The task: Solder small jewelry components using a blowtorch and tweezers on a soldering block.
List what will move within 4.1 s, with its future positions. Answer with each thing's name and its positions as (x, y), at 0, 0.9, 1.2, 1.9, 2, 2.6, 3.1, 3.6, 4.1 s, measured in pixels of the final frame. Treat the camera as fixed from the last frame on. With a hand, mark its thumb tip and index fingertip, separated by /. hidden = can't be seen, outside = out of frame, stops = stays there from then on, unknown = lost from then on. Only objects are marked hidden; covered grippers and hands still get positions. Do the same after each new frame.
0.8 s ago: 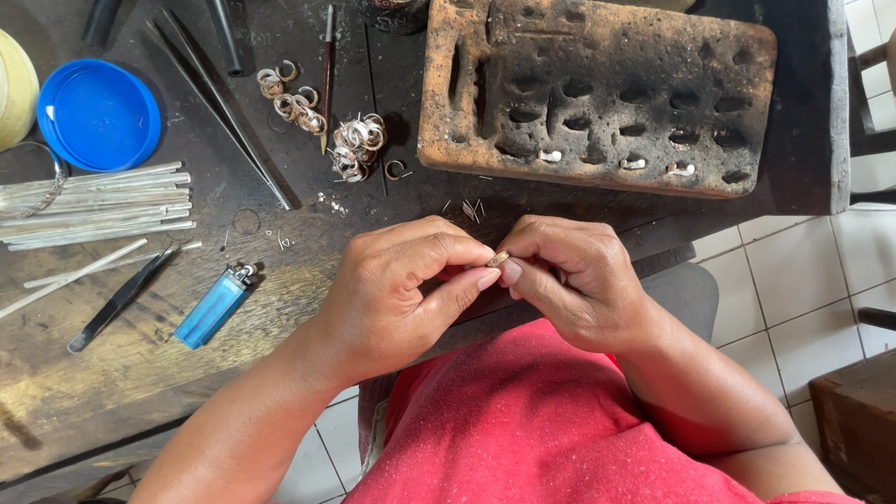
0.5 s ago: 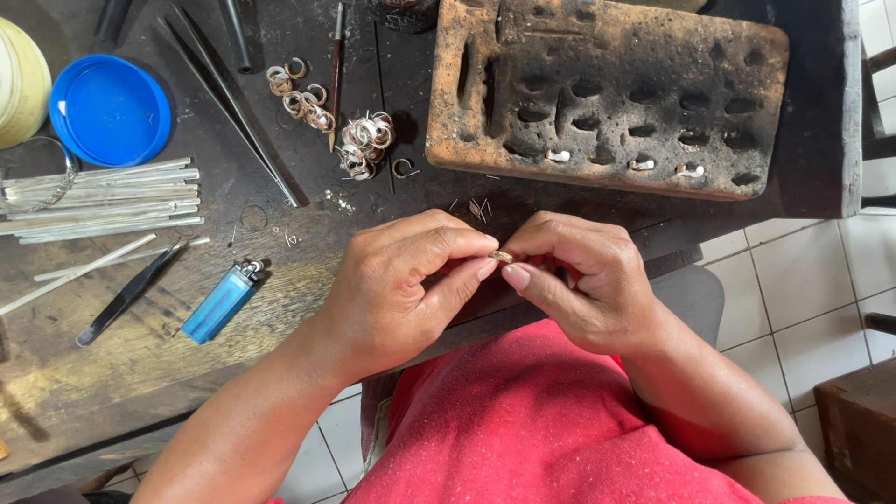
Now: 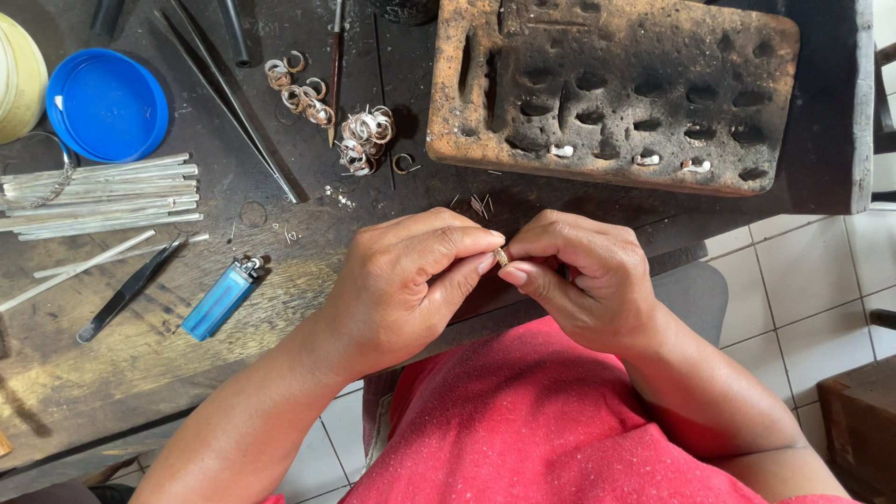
small silver ring: (501, 258) (500, 256) (500, 255) (511, 256) (528, 265) (590, 288) (769, 211) (821, 163) (768, 167)
left hand: (496, 259)/(501, 242) (496, 256)/(505, 244) (497, 256)/(504, 243) (506, 267)/(513, 254) (524, 279)/(527, 263) (583, 306)/(580, 283) (564, 284)/(557, 262) (574, 275)/(568, 264) (572, 275)/(569, 266)
right hand: (503, 268)/(509, 262) (503, 267)/(513, 267) (503, 266)/(513, 265) (529, 269)/(517, 268) (546, 278)/(538, 277) (618, 300)/(617, 289) (793, 219)/(799, 208) (853, 156)/(853, 154) (819, 157)/(804, 160)

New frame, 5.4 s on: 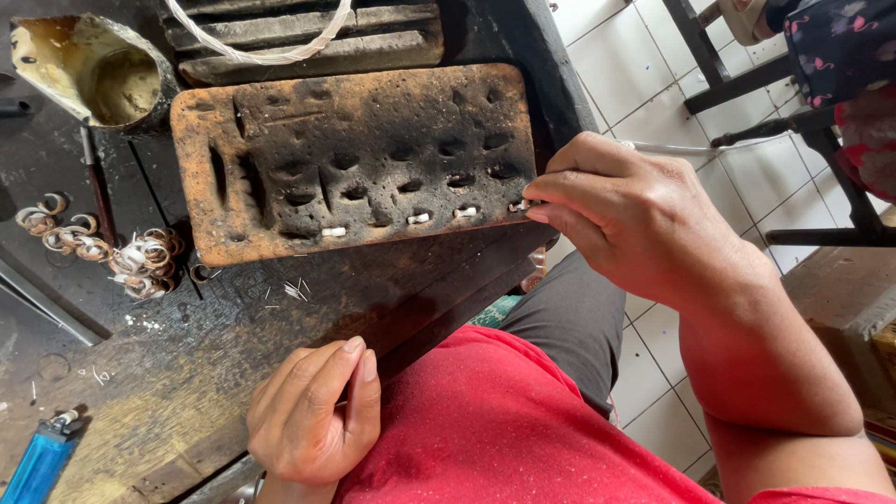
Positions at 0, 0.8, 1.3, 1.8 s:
left hand: (366, 353)/(360, 345) (365, 353)/(360, 345) (366, 353)/(360, 345) (344, 386)/(340, 376)
right hand: (534, 204)/(529, 195) (531, 201)/(533, 205) (544, 204)/(544, 201) (360, 380)/(371, 371)

